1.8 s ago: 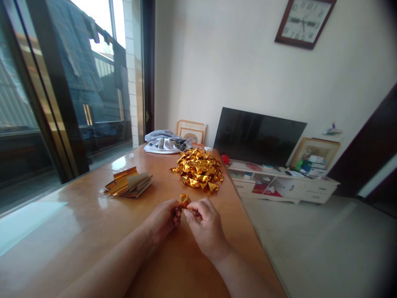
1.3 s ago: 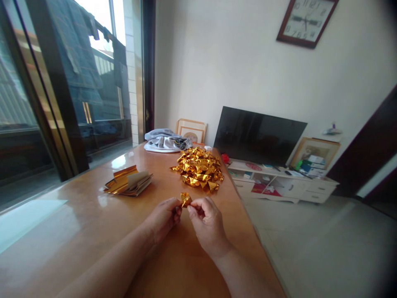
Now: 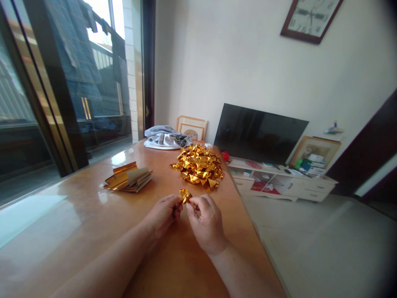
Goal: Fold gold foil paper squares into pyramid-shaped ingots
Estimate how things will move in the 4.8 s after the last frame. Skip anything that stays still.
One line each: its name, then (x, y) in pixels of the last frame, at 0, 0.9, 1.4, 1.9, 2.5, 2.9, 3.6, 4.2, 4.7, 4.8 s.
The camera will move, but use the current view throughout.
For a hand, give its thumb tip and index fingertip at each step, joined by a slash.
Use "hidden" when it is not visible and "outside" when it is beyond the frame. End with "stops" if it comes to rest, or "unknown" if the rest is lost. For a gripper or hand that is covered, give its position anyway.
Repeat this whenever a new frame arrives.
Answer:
left hand: (184, 200)/(181, 204) (184, 200)/(181, 204) (182, 200)/(182, 204) (182, 201)/(179, 207) (180, 192)/(177, 200) (183, 197)/(180, 201) (185, 200)/(188, 193) (183, 204)/(186, 197) stops
right hand: (192, 207)/(188, 203) (191, 208)/(189, 209) (193, 206)/(190, 195) (192, 209)/(186, 204) (195, 200)/(194, 210) (196, 203)/(196, 213) (198, 202)/(194, 199) (198, 203)/(192, 195) stops

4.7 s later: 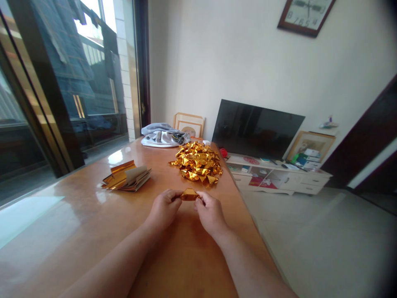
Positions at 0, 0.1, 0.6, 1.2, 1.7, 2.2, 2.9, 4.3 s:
folded gold foil ingot: (189, 195) (189, 195) (189, 197) (188, 199) (189, 198) (188, 197) (187, 184) (175, 181)
left hand: (182, 199)/(188, 195) (181, 199)/(187, 194) (180, 202)/(181, 201) (178, 202)/(179, 199) (179, 200)/(180, 197) (179, 200)/(182, 191) (172, 180)/(182, 189) unknown
right hand: (198, 200)/(192, 193) (198, 200)/(192, 193) (198, 201)/(191, 194) (198, 200)/(198, 206) (199, 202)/(202, 210) (197, 198)/(202, 204) (197, 189)/(199, 194) (184, 186)/(187, 191)

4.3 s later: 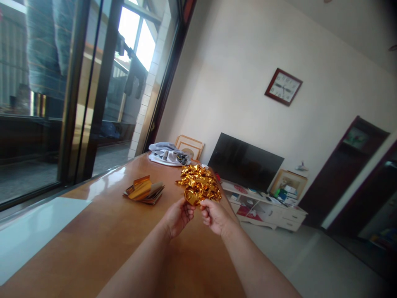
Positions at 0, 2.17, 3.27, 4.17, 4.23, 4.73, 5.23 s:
folded gold foil ingot: (194, 199) (222, 194) (221, 199) (223, 199) (223, 199) hidden hidden
right hand: (201, 204)/(203, 208) (223, 197)/(224, 201) (223, 203)/(223, 207) (222, 203)/(221, 208) (221, 204)/(220, 210) (211, 212)/(210, 223) (205, 222)/(209, 232)

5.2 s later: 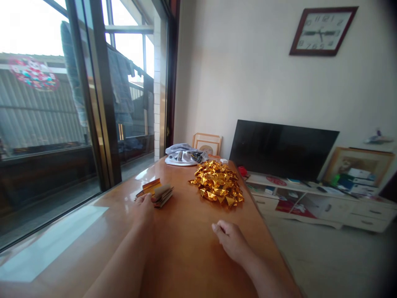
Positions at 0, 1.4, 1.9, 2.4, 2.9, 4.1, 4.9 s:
gold foil sheet with white back: (161, 191) (157, 193) (160, 187) (179, 204) (203, 226) (211, 215) (203, 219)
right hand: (214, 226)/(221, 238) (213, 234)/(218, 242) (213, 235)/(217, 242) (214, 230)/(217, 238) (220, 214)/(218, 215) (230, 211)/(227, 214) (224, 211)/(225, 221)

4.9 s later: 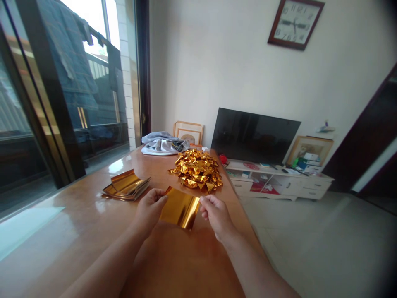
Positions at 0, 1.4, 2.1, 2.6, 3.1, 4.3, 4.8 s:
gold foil sheet with white back: (181, 208) (197, 217) (185, 215) (180, 208) (180, 210) (180, 212) (180, 213)
left hand: (170, 196)/(167, 196) (191, 241)/(193, 244) (187, 234)/(190, 238) (187, 226)/(189, 227) (185, 228)/(186, 226) (147, 192)/(147, 194) (128, 193)/(130, 194)

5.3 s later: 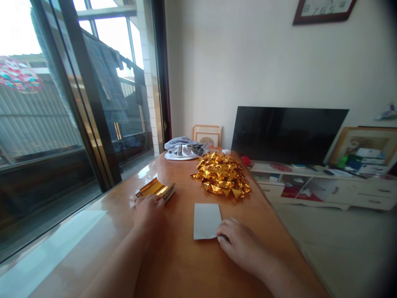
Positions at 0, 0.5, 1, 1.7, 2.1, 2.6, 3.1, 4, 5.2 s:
left hand: (162, 199)/(165, 200) (186, 206)/(185, 209) (200, 244)/(202, 238) (198, 238)/(200, 242) (200, 237)/(201, 241) (196, 231)/(196, 236) (197, 227)/(194, 236) (199, 229)/(192, 235) (198, 228)/(193, 231)
right hand: (222, 238)/(220, 243) (221, 238)/(219, 241) (221, 237)/(220, 240) (221, 239)/(219, 239) (221, 236)/(220, 241) (221, 232)/(223, 237) (222, 232)/(225, 237) (221, 229)/(226, 235) (221, 229)/(225, 233)

